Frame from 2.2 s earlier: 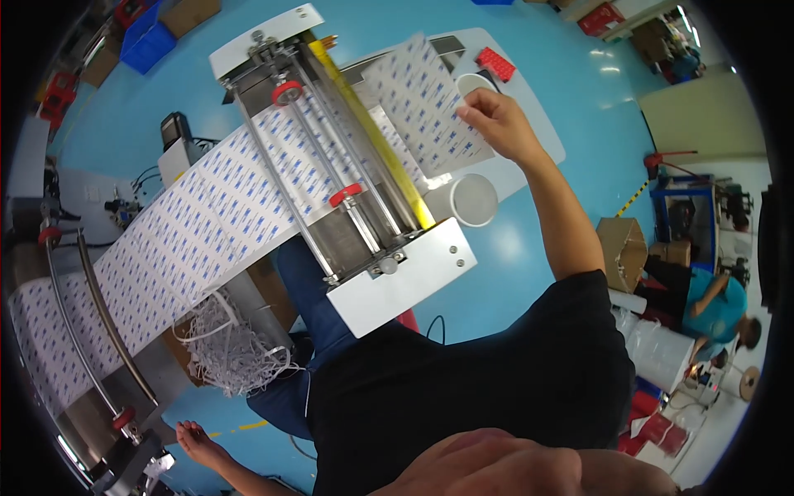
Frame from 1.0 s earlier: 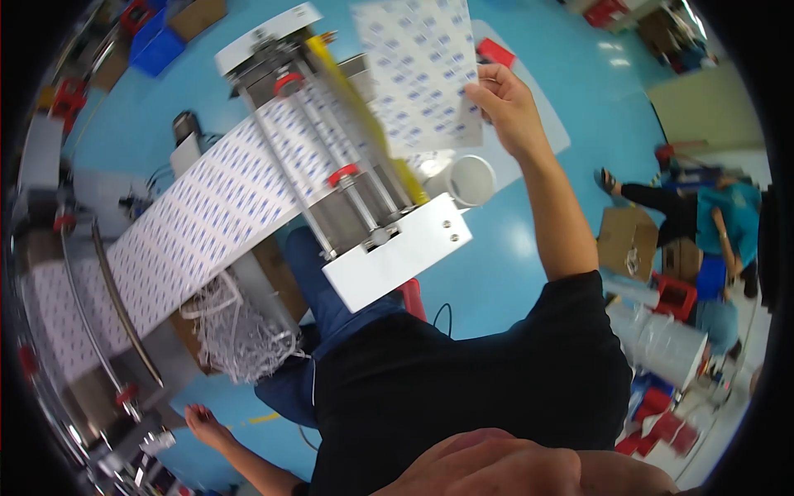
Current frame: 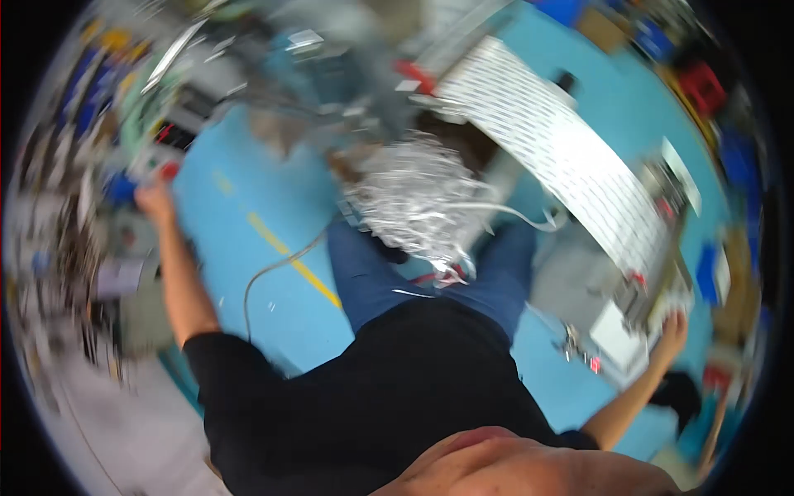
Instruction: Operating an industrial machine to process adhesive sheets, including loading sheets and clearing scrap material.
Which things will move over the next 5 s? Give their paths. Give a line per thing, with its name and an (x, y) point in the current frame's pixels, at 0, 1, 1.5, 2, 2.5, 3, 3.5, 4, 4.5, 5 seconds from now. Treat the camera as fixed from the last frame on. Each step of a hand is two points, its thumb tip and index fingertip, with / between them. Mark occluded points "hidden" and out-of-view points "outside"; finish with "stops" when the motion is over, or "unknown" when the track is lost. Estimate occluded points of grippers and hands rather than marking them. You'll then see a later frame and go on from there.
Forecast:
left hand: (171, 163)/(165, 173) (175, 153)/(172, 164) (200, 192)/(189, 190) (298, 213)/(292, 201) (468, 208)/(460, 172) (452, 202)/(450, 200) (197, 150)/(185, 160) (158, 157)/(157, 168) (151, 168)/(143, 177) (273, 198)/(272, 203)
right hand: (675, 323)/(679, 316) (587, 386)/(578, 386) (588, 349)/(590, 340) (581, 359)/(583, 351) (560, 363)/(561, 364) (517, 292)/(526, 276) (516, 205)/(507, 199) (483, 217)/(477, 215) (471, 214)/(473, 211) (467, 207)/(468, 204)

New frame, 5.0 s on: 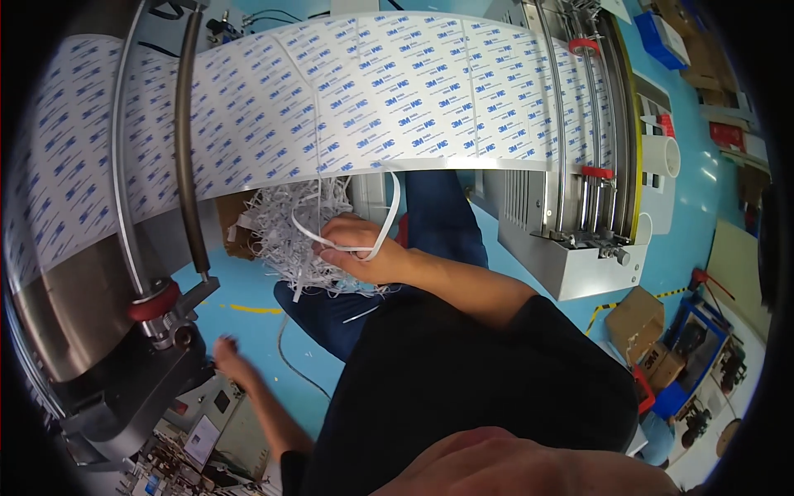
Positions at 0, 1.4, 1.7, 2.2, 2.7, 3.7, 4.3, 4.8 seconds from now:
long white edge trim strip: (360, 249) (269, 235) (242, 244) (232, 259) (219, 248) (188, 207) (185, 228) (165, 223)
left hand: (216, 347)/(219, 347) (211, 282)/(224, 287) (204, 301)/(217, 304) (211, 309)/(222, 315) (186, 321)/(195, 323) (190, 228)/(182, 218) (171, 258)/(181, 266) (162, 274)/(175, 277)
right hand: (325, 260)/(324, 254) (326, 243)/(314, 200) (298, 245)/(289, 238) (311, 343)/(295, 314) (263, 316)/(257, 289) (263, 290)/(256, 270) (241, 282)/(237, 260) (233, 281)/(228, 261)

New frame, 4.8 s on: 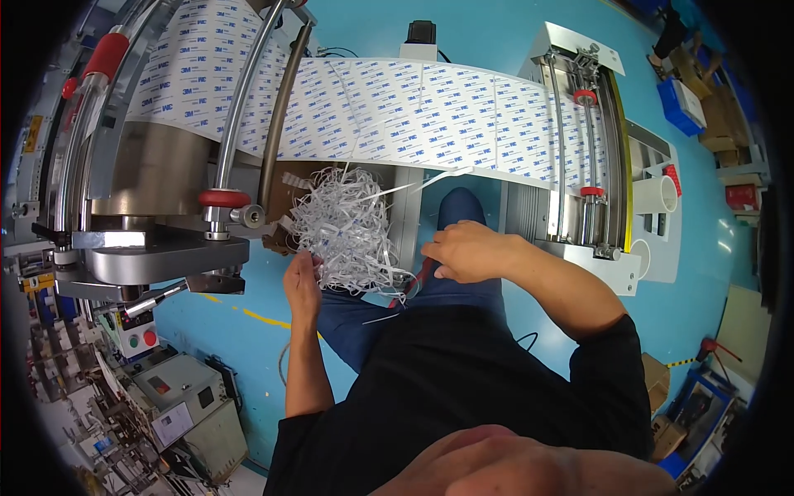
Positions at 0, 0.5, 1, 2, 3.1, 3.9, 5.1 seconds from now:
long white edge trim strip: (395, 190) (400, 192) (385, 204) (302, 231) (301, 236) (349, 224) (269, 237)
left hand: (305, 253)/(317, 262) (294, 249)/(307, 247) (293, 266)/(301, 266) (221, 300)/(229, 295) (215, 332)/(221, 330) (215, 296)/(212, 295) (202, 272)/(215, 273)
right hand: (444, 276)/(437, 256) (444, 271)/(436, 252) (435, 272)/(429, 253) (363, 283)/(351, 258) (365, 280)/(357, 256) (355, 275)/(356, 240) (283, 306)/(270, 284)

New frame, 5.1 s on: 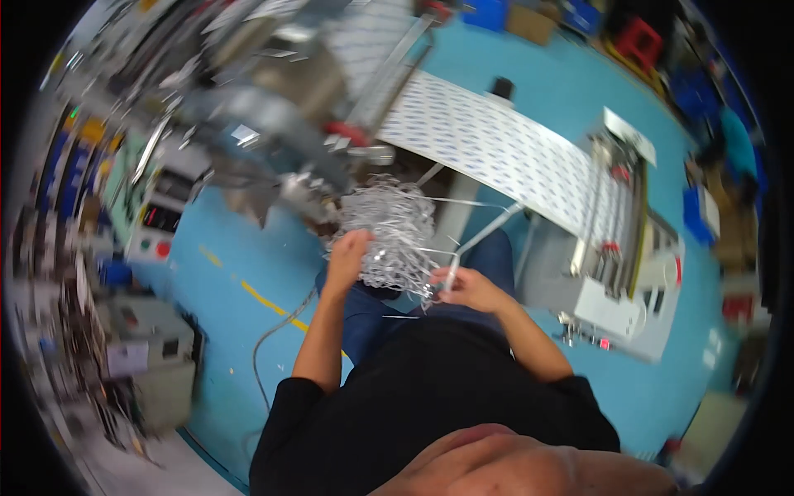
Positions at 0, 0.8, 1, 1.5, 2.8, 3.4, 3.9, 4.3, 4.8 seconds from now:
long white edge trim strip: (471, 241) (476, 216) (469, 213) (450, 231) (453, 223) (368, 261) (366, 227) hidden hidden
tangled bundle of white scrap strips: (390, 233) (390, 233) (390, 233) (390, 233) (390, 233) (390, 233) (389, 221) (365, 212) (363, 205)
left hand: (365, 236)/(373, 242) (382, 210)/(392, 213) (383, 212)/(392, 218) (343, 255)/(350, 252) (228, 250)/(220, 257) (166, 248)/(161, 256) (378, 284)/(353, 247) (324, 209)/(319, 199) (330, 212)/(331, 200)
right hand: (445, 298)/(435, 275) (496, 234)/(494, 222) (493, 232)/(492, 218) (462, 243)/(460, 209) (383, 237)/(377, 244) (354, 288)/(356, 285) (354, 244)/(361, 242) (371, 265)/(365, 237) (360, 217)/(355, 203)

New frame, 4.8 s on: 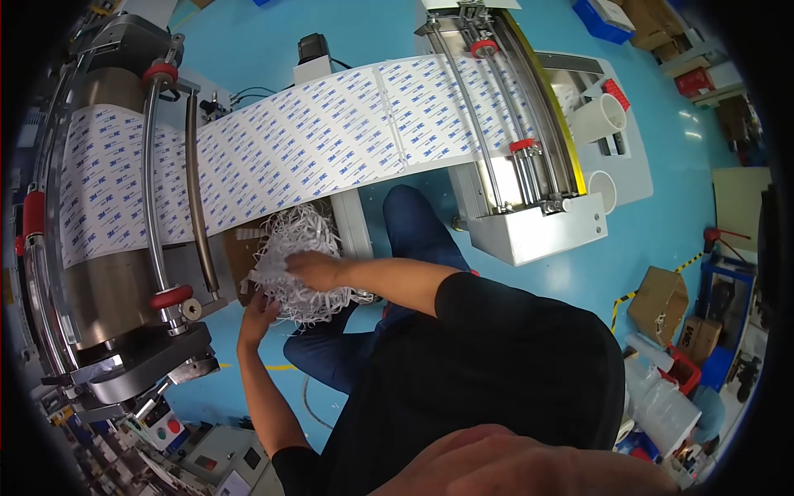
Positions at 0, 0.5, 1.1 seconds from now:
left hand: (275, 301)/(268, 287) (314, 289)/(295, 274) (281, 359)/(279, 354)
right hand: (305, 283)/(291, 273) (306, 255)/(299, 248) (305, 267)/(297, 257)

